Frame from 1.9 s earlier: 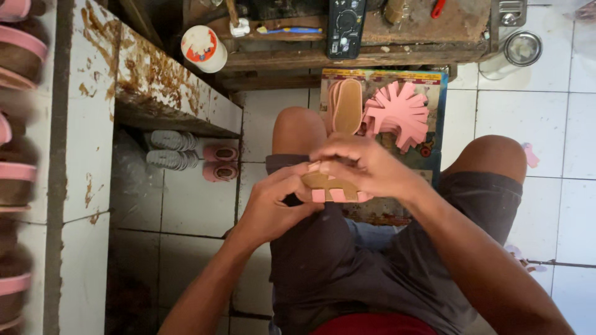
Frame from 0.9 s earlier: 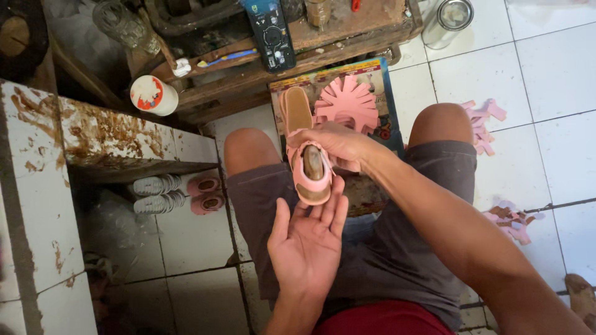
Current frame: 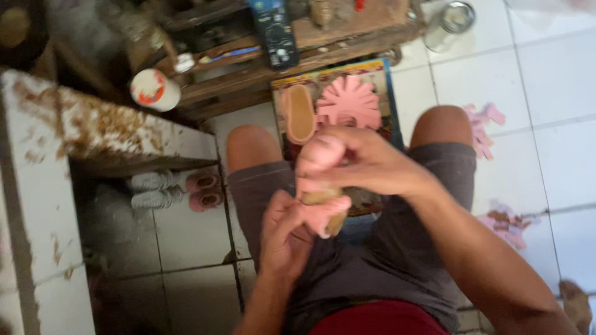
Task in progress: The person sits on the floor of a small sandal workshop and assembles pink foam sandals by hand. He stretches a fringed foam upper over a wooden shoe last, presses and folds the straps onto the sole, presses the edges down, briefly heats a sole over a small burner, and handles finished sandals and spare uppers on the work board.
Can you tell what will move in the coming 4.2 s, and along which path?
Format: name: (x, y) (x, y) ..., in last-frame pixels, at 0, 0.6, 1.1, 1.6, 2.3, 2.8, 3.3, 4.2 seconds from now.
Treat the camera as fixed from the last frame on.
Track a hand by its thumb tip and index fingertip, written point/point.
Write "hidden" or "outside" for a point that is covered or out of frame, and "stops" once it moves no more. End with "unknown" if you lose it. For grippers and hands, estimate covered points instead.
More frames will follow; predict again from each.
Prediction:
pink foam sandal on a wooden last: (321, 191) (287, 192) (289, 200) (289, 202) (288, 183) (330, 170) (336, 172) (345, 169)
left hand: (298, 200)/(301, 208) (281, 208)/(270, 205) (282, 216)/(271, 210) (280, 216)/(265, 214) (280, 207)/(264, 211) (323, 201)/(306, 158) (330, 195)/(313, 161) (338, 190)/(321, 153)
right hand: (313, 181)/(302, 145) (275, 179)/(269, 173) (298, 190)/(274, 192) (297, 195)/(272, 195) (317, 161)/(307, 143) (345, 196)/(335, 161) (347, 195)/(338, 164) (352, 192)/(345, 164)

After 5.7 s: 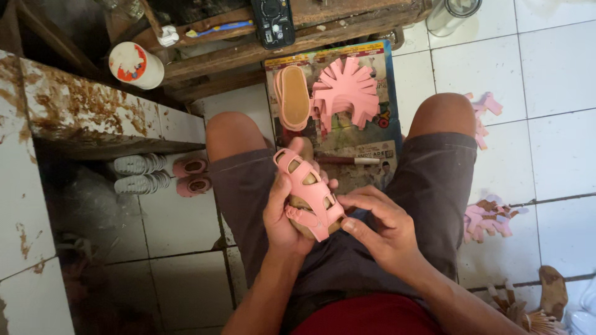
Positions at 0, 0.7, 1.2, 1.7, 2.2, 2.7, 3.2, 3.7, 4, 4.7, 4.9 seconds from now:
pink foam sandal on a wooden last: (308, 194) (331, 249) (326, 269) (332, 273) (340, 276) (336, 272) (338, 274) (340, 274) (339, 276) (330, 261) (328, 244)
left hand: (279, 175)/(299, 142) (331, 253)/(326, 204) (334, 286)/(325, 229) (324, 274)/(340, 232) (333, 273)/(348, 237) (332, 257)/(333, 233) (333, 260)/(332, 236) (336, 261)/(335, 237) (335, 263)/(334, 239) (316, 257)/(325, 216) (311, 240)/(312, 211)
right hand: (346, 223)/(340, 201) (354, 264)/(353, 255) (352, 288)/(349, 270) (355, 296)/(355, 274) (361, 294)/(351, 253) (358, 275)/(359, 268) (357, 272)/(364, 275) (361, 273)/(369, 278) (361, 279)/(367, 280) (337, 279)/(317, 225) (337, 257)/(331, 210)

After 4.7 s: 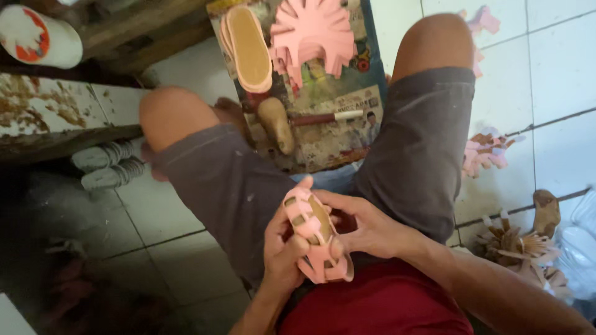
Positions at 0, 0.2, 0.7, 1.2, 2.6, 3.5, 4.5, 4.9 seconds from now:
pink foam sandal on a wooden last: (317, 235) (313, 217) (331, 211) (340, 208) (336, 237) (198, 156) (213, 142) (215, 143)
metal pipe tool with reddish-brown sleeve: (326, 117) (326, 117) (326, 117) (326, 117) (326, 117) (293, 110) (254, 139) (269, 153)
left hand: (299, 237)/(306, 186) (292, 218)/(290, 182) (318, 218)/(327, 181) (326, 212)/(329, 176) (320, 230)/(339, 199) (177, 140)/(162, 112) (194, 120)/(187, 98) (196, 122)/(190, 101)
right hand: (327, 255)/(299, 197) (324, 230)/(313, 178) (350, 212)/(344, 171) (359, 184)/(340, 159) (358, 187)/(338, 182) (298, 127)/(286, 102) (264, 147)/(239, 127) (281, 156)/(256, 138)

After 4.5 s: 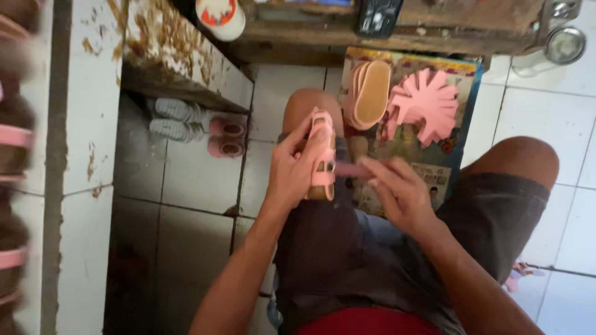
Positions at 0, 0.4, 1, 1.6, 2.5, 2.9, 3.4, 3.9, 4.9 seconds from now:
pink foam sandal on a wooden last: (321, 156) (320, 157) (325, 159) (320, 157) (317, 159) (316, 161) (321, 169) (325, 173) (325, 177)
metal pipe tool with reddish-brown sleeve: (356, 170) (357, 187) (352, 163) (343, 163) (335, 163) (330, 163) (354, 157) (347, 164) (355, 172)
left hand: (323, 134)/(318, 113) (320, 136)/(317, 115) (321, 137)/(321, 120) (316, 134)/(319, 115) (303, 130)/(323, 133) (302, 132)/(320, 135) (340, 183)/(340, 129) (344, 182)/(349, 142) (339, 188)/(347, 146)
right hand: (365, 181)/(359, 157) (371, 195)/(362, 172) (365, 178)/(363, 154) (356, 174)/(353, 150) (344, 176)/(343, 154) (337, 173)/(336, 151) (367, 176)/(366, 150) (372, 179)/(370, 155) (362, 180)/(362, 157)

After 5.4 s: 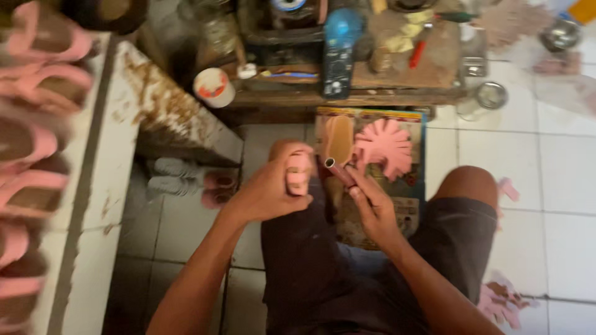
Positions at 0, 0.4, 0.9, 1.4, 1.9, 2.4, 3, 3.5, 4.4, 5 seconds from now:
pink foam sandal on a wooden last: (298, 173) (297, 177) (304, 184) (304, 182) (303, 189) (306, 198) (303, 191) (346, 204) (311, 202) (313, 200)
metal pipe tool with reddish-brown sleeve: (342, 174) (329, 180) (334, 188) (310, 194) (327, 188) (343, 193) (326, 198) (363, 162) (360, 215) (350, 224)
left hand: (306, 199)/(305, 148) (305, 203)/(308, 157) (310, 206)/(313, 162) (311, 206)/(315, 160) (315, 206)/(314, 164) (314, 213)/(318, 176) (314, 207)/(317, 169) (354, 189)/(318, 148) (307, 184)/(311, 180) (311, 183)/(319, 176)
right hand: (350, 189)/(346, 169) (340, 187)/(333, 168) (343, 197)/(337, 176) (332, 200)/(326, 182) (338, 195)/(331, 175) (349, 202)/(344, 181) (335, 206)/(330, 187) (356, 184)/(361, 163) (365, 224)/(362, 203) (357, 228)/(355, 210)

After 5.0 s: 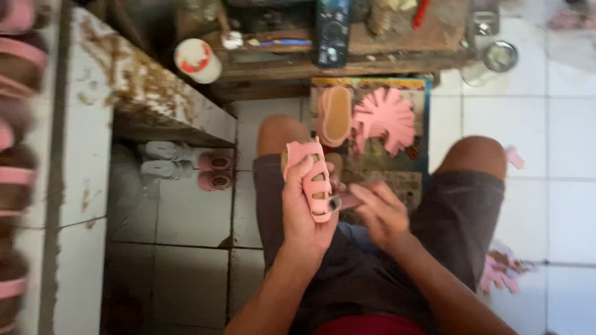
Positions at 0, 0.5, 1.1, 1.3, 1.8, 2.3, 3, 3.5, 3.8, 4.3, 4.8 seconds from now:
pink foam sandal on a wooden last: (310, 179) (282, 165) (283, 167) (284, 161) (285, 172) (288, 171) (290, 175) (288, 178) (294, 178) (314, 182) (230, 199)
metal pipe tool with reddish-brown sleeve: (350, 201) (309, 188) (322, 183) (298, 196) (319, 169) (311, 176) (312, 166) (311, 159) (362, 156) (388, 204) (365, 166)
left hand: (307, 160)/(316, 152) (277, 147)/(259, 132) (283, 151)/(264, 133) (282, 150)/(265, 133) (281, 153)/(271, 134) (287, 155)/(271, 129) (281, 156)/(271, 135) (286, 159)/(276, 140) (302, 169)/(285, 139) (271, 190)/(274, 156) (216, 199)/(219, 176)
right hand: (357, 206)/(354, 187) (327, 196)/(319, 178) (333, 185)/(324, 166) (325, 196)/(317, 181) (330, 174)/(320, 156) (326, 177)/(319, 159) (330, 169)/(324, 151) (324, 168)/(318, 148) (358, 167)/(349, 153) (340, 209)/(352, 182) (354, 175)/(358, 161)

